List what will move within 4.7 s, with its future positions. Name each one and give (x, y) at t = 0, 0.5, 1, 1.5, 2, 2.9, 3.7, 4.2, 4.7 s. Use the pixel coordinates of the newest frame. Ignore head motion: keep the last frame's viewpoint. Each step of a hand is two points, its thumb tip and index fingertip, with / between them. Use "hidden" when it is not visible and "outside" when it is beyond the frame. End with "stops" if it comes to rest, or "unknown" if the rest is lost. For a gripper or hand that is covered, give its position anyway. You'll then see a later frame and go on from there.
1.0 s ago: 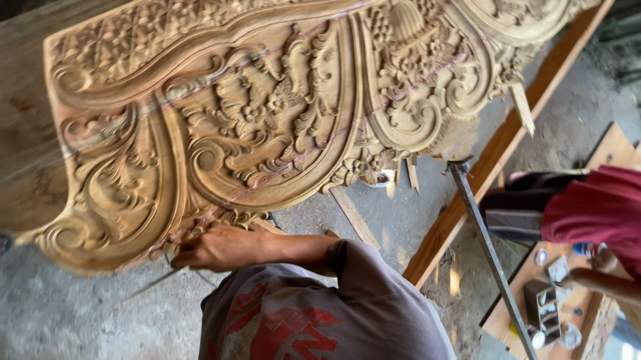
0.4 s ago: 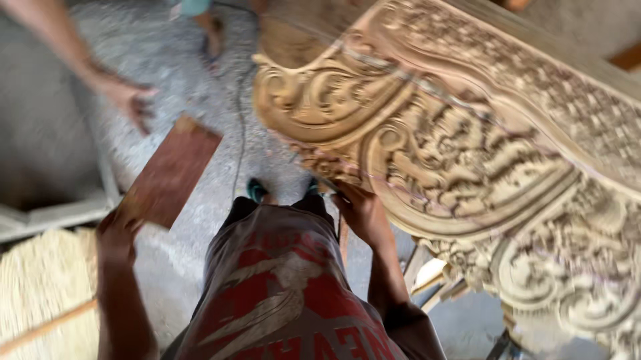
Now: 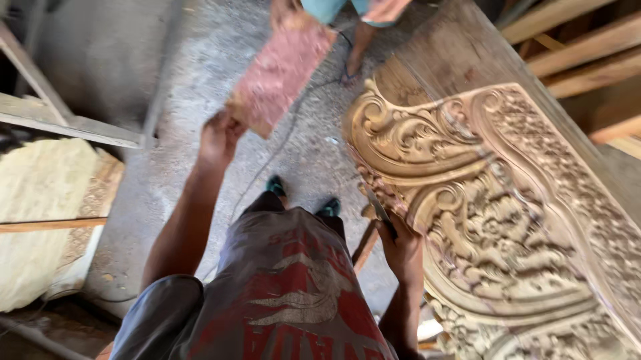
carving knife with dark handle: (381, 212) (361, 219) (360, 201) (397, 171) (418, 172) (401, 157) (403, 152) (402, 149) (414, 152)
reddish sandpaper sheet: (281, 73) (184, 13) hidden hidden hidden hidden hidden hidden hidden
left hand: (220, 107)/(236, 99) (215, 194)/(208, 193) (214, 149)/(219, 152) (253, 90)/(257, 95) (322, 47)/(323, 49) (351, 10)/(352, 12) (333, 5)/(335, 9) (344, 6)/(344, 10) (342, 3)/(343, 7)
right hand: (379, 221)/(385, 210) (359, 227)/(364, 220) (358, 217)/(363, 207) (389, 177)/(397, 174) (406, 181)/(420, 178) (383, 158)/(405, 159) (386, 157)/(407, 154) (387, 152)/(401, 149) (409, 160)/(416, 156)

